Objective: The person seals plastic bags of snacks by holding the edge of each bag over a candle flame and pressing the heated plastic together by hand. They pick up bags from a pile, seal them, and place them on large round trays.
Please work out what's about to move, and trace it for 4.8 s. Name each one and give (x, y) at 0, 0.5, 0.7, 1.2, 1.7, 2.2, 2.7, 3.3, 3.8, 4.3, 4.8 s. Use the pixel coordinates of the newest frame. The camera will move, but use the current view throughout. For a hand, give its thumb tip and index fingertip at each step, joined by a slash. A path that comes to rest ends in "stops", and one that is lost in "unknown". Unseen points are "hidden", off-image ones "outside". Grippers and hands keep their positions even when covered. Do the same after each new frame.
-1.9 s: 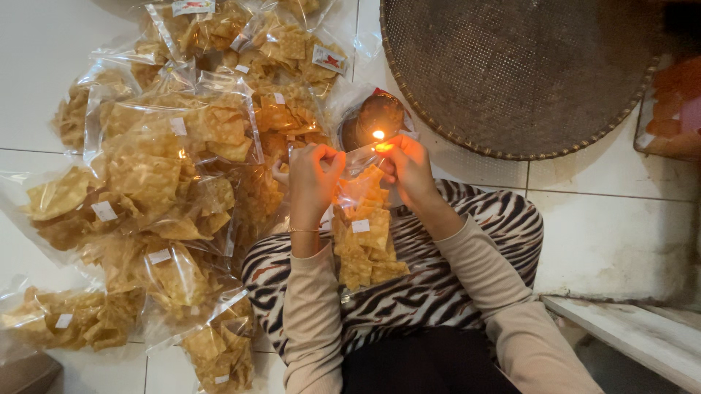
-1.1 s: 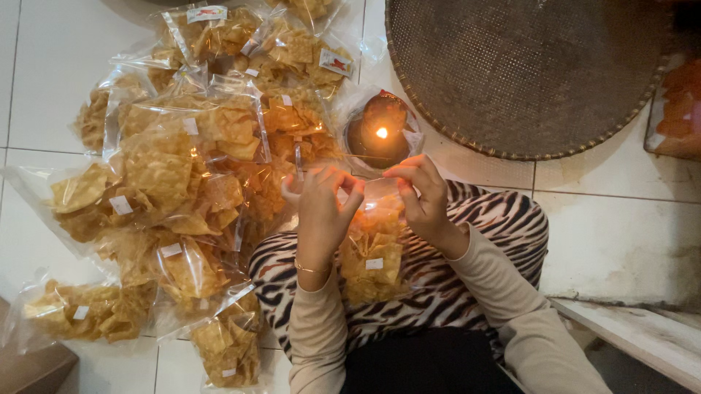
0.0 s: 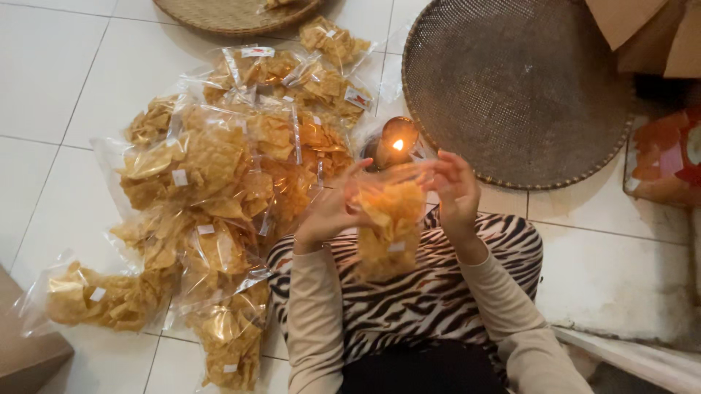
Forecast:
clear bag of yellow chips: (388, 224) (183, 206) (176, 217) stops
dark round woven tray: (518, 85) (518, 85) (518, 85) (518, 85) (528, 83) (522, 63) (528, 19) (319, 73) outside (38, 96) (75, 99)
left hand: (375, 225)/(370, 170) (143, 235)/(131, 242) (148, 215)/(96, 269) (255, 158)/(209, 143) (235, 173)/(226, 162) (275, 164)/(270, 151) (286, 153)/(278, 139) (223, 240)/(232, 216) outside unknown
right hand: (434, 177)/(439, 157) (361, 220)/(354, 192) (360, 228)/(349, 202) (478, 145)/(479, 132) (517, 162)/(520, 154) (523, 132)/(519, 133) (532, 135)/(527, 126) (410, 219)/(414, 207) (351, 258)/(335, 236) (353, 262)/(338, 250) (353, 259)/(339, 246)

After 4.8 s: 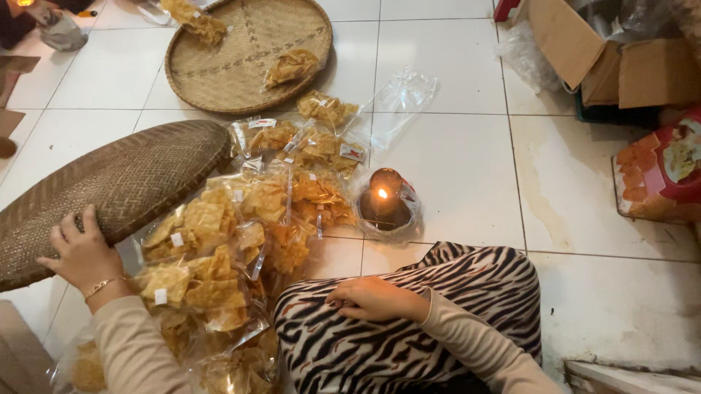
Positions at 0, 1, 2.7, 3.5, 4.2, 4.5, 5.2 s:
light round bamboo tray: (249, 54) (249, 54) (406, 35) (408, 43) stops
small clear bag of yellow chips: (291, 67) (291, 67) (291, 67) (291, 67) (291, 67) (406, 92) (500, 104)
left hand: (100, 242)/(88, 212) (287, 133)/(283, 125) (388, 142)/(390, 126) (266, 136)/(262, 123) (270, 199)/(268, 191) (263, 204)/(261, 198) (261, 197)/(261, 192)
right hand: (345, 314)/(331, 302) (331, 300)/(331, 291) (355, 253)/(354, 250) (403, 206)/(402, 204) (422, 159)/(422, 135) (402, 114)/(402, 101) (529, 109)/(511, 104)

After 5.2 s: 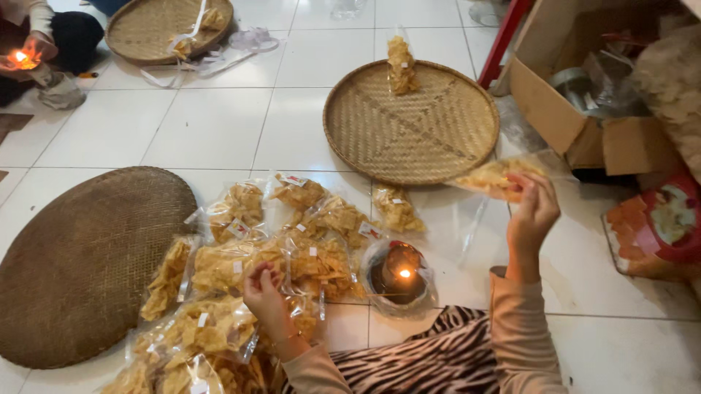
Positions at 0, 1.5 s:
small clear bag of yellow chips: (504, 180) outside
left hand: (266, 270)/(266, 264) outside/(488, 354)
right hand: (532, 184)/(512, 178) (449, 368)/(430, 357)

